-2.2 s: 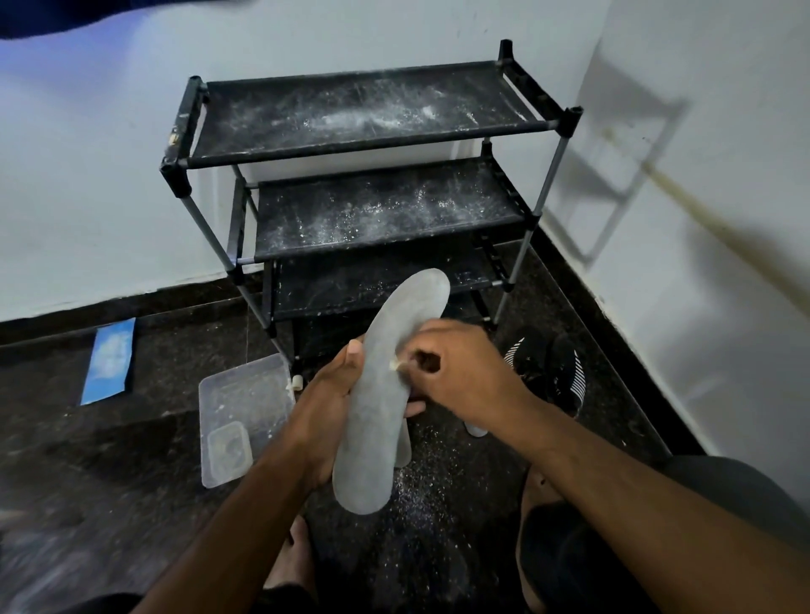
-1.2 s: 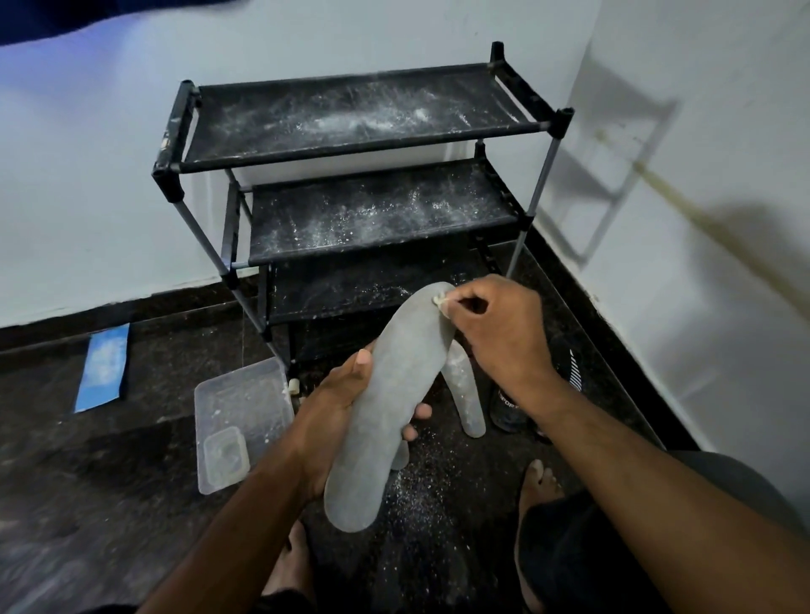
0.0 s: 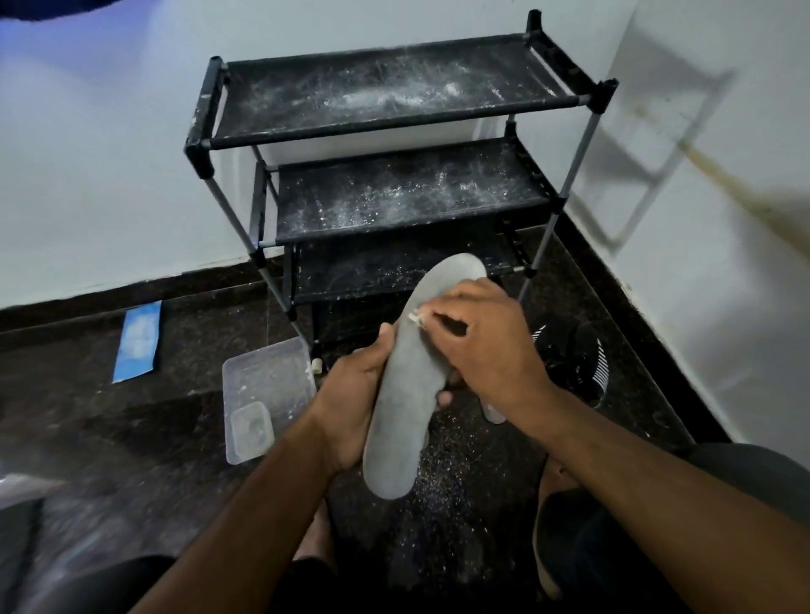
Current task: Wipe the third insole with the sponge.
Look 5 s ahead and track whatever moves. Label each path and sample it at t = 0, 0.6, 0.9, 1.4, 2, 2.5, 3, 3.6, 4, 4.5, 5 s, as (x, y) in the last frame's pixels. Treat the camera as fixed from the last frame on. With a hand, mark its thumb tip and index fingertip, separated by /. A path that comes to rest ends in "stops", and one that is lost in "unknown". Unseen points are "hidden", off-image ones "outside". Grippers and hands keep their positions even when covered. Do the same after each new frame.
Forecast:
grey insole: (411, 375) (402, 329) (408, 326) (407, 313) (391, 313) (398, 311) (381, 311) (373, 308) (385, 309) (393, 317) (397, 321)
small pale sponge piece: (416, 318) (376, 371) (419, 308) (385, 333) (347, 394) (353, 386) (361, 394) (363, 403) (400, 351) stops
left hand: (398, 325)/(452, 345) (379, 309)/(430, 329) (389, 310)/(433, 318) (380, 313)/(424, 324) (364, 307)/(424, 326) (370, 304)/(430, 327) (349, 301)/(412, 314) (341, 304)/(406, 315) (364, 312)/(395, 314) (369, 322)/(390, 329) (369, 321)/(395, 334)
right hand: (424, 317)/(418, 310) (384, 368)/(380, 361) (425, 312)/(427, 297) (399, 336)/(392, 319) (358, 382)/(355, 383) (360, 381)/(353, 374) (370, 389)/(368, 384) (373, 404)/(386, 409) (405, 353)/(417, 355) (402, 357)/(412, 358) (401, 352)/(407, 349)

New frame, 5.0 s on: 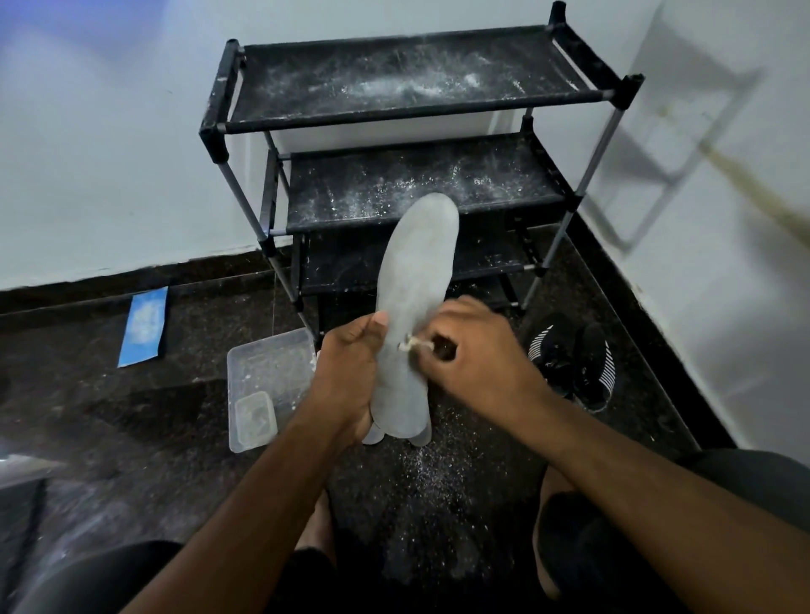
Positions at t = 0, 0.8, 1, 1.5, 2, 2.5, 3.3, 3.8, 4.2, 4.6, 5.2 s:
grey insole: (409, 314) (416, 318) (416, 316) (422, 328) (410, 367) (409, 367) (419, 383) (423, 393) (428, 400) (426, 411) (435, 418)
small pale sponge piece: (408, 343) (439, 305) (425, 328) (457, 289) (435, 308) (418, 330) (414, 325) (448, 290) (438, 301) (418, 318) (451, 290)
left hand: (381, 314)/(407, 328) (392, 320)/(416, 329) (389, 319)/(415, 329) (397, 322)/(423, 322) (386, 314)/(413, 324) (386, 313)/(414, 330) (400, 324)/(429, 338) (407, 329)/(435, 336) (403, 338)/(428, 330) (410, 335)/(434, 333) (414, 343)/(436, 323)
right hand: (413, 346)/(419, 343) (444, 311)/(449, 314) (430, 333)/(437, 334) (462, 287)/(464, 284) (445, 304)/(441, 293) (422, 331)/(422, 326) (425, 326)/(425, 322) (454, 292)/(457, 295) (443, 306)/(446, 307) (427, 323)/(429, 322) (456, 295)/(455, 293)

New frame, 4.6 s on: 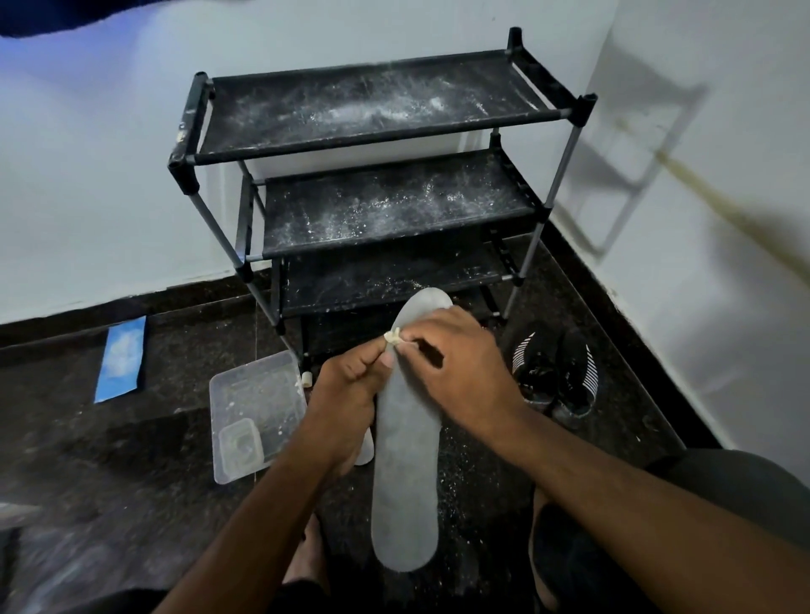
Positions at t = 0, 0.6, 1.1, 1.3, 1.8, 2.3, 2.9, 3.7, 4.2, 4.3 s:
grey insole: (408, 430) (417, 437) (408, 428) (410, 427) (403, 409) (400, 396) (415, 372) (383, 348) (403, 350) (407, 349)
small pale sponge piece: (394, 338) (425, 308) (408, 322) (417, 323) (395, 344) (410, 324) (410, 325) (370, 378) (414, 324) (413, 324)
left hand: (388, 356)/(412, 352) (392, 363)/(413, 342) (382, 360)/(401, 338) (381, 360)/(399, 339) (371, 346)/(390, 325) (361, 338)/(377, 317) (380, 353)/(403, 343) (355, 342)/(376, 332) (374, 344)/(393, 342) (377, 350)/(396, 349)
right hand: (403, 343)/(405, 342) (430, 313)/(430, 311) (415, 327)/(417, 325) (419, 329)/(423, 331) (400, 352)/(408, 354) (414, 327)/(418, 325) (416, 330)/(416, 322) (382, 380)/(383, 378) (421, 320)/(416, 318) (422, 321)/(417, 312)

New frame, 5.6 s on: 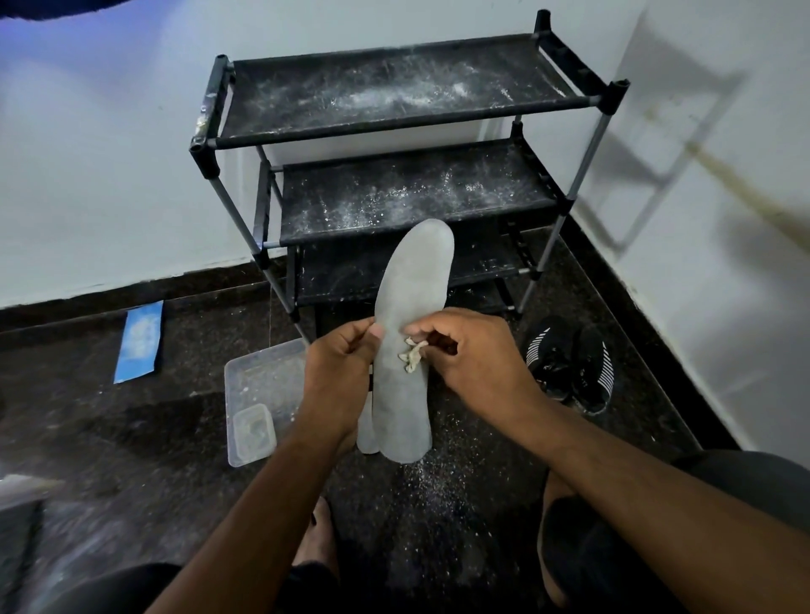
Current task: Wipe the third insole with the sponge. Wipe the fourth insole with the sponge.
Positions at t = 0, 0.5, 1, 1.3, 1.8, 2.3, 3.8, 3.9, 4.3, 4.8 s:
grey insole: (402, 334) (403, 340) (419, 328) (421, 319) (400, 302) (416, 338) hidden (453, 409) stops
grey insole with white powder: (491, 385) (491, 385) (491, 385) (491, 385) (491, 385) (491, 385) (491, 385) (491, 385) (487, 401) (486, 396)
small pale sponge piece: (413, 354) (402, 353) (423, 333) (429, 320) (391, 379) (437, 329) (460, 377) (473, 372) (481, 366) (492, 358)
left hand: (378, 328)/(392, 320) (375, 324)/(395, 328) (403, 336)/(419, 320) (401, 330)/(422, 330) (371, 329)/(393, 328) (393, 364)/(416, 354) unknown
right hand: (419, 352)/(409, 328) (424, 361)/(404, 352) (426, 334)/(420, 327) (434, 327)/(427, 317) (395, 382)/(409, 391) (438, 333)/(441, 327) (467, 376)/(465, 380) (477, 370)/(475, 375) (496, 361)/(504, 365) (490, 360)/(494, 359)

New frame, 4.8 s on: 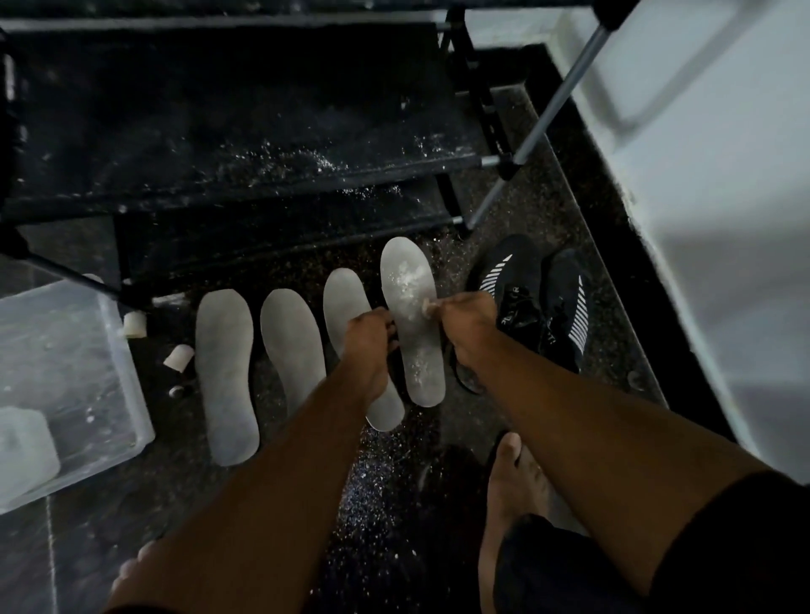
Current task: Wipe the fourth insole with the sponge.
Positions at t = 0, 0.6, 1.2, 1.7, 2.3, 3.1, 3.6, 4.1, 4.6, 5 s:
grey insole with white powder: (414, 322) (370, 210) (319, 258) (327, 240) (333, 234) (314, 233) (310, 228) (311, 240) (337, 270) (341, 283)
small pale sponge piece: (428, 308) (446, 261) hidden hidden hidden hidden hidden hidden hidden hidden
left hand: (390, 323)/(398, 324) (284, 248)/(373, 262) unknown
right hand: (425, 311)/(431, 310) (415, 288)/(450, 254) unknown

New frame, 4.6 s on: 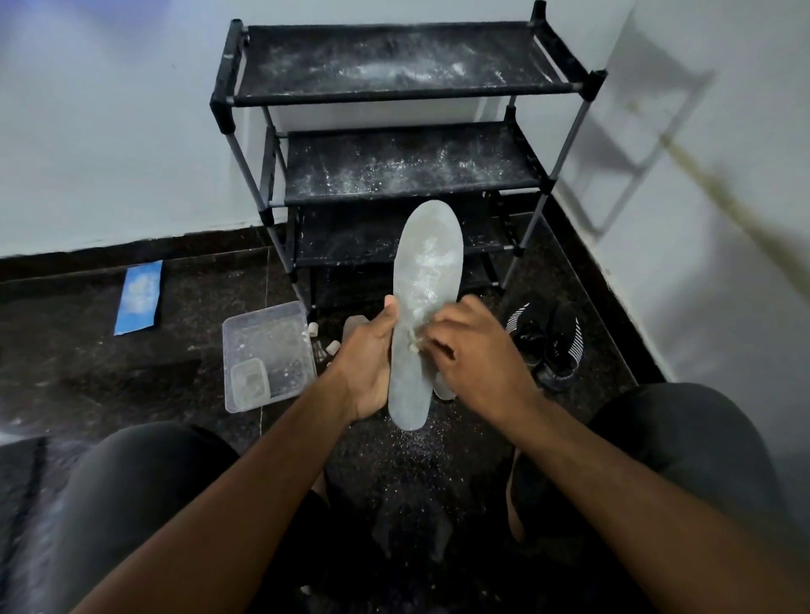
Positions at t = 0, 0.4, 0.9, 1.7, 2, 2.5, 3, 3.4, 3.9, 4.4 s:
grey insole with white powder: (420, 311) (425, 316) (425, 330) (415, 335) (411, 328) (414, 330) (413, 343) (414, 351) (415, 328) (432, 309)
small pale sponge piece: (415, 342) (395, 364) (443, 314) (417, 334) (421, 350) (432, 323) (421, 339) (407, 343) (414, 325) (400, 347)
left hand: (396, 300)/(430, 317) (399, 312)/(438, 326) (406, 309)/(441, 330) (404, 315)/(442, 332) (393, 312)/(424, 323) (404, 309)/(435, 321) (412, 318)/(442, 334) (411, 318)/(451, 338) (410, 307)/(448, 325) (412, 311)/(440, 326)
right hand: (417, 346)/(415, 334) (399, 367)/(398, 362) (448, 315)/(446, 303) (420, 339)/(415, 325) (417, 353)/(413, 342) (436, 325)/(432, 314) (420, 338)/(417, 331) (411, 341)/(409, 338) (416, 327)/(415, 322) (403, 345)/(399, 338)

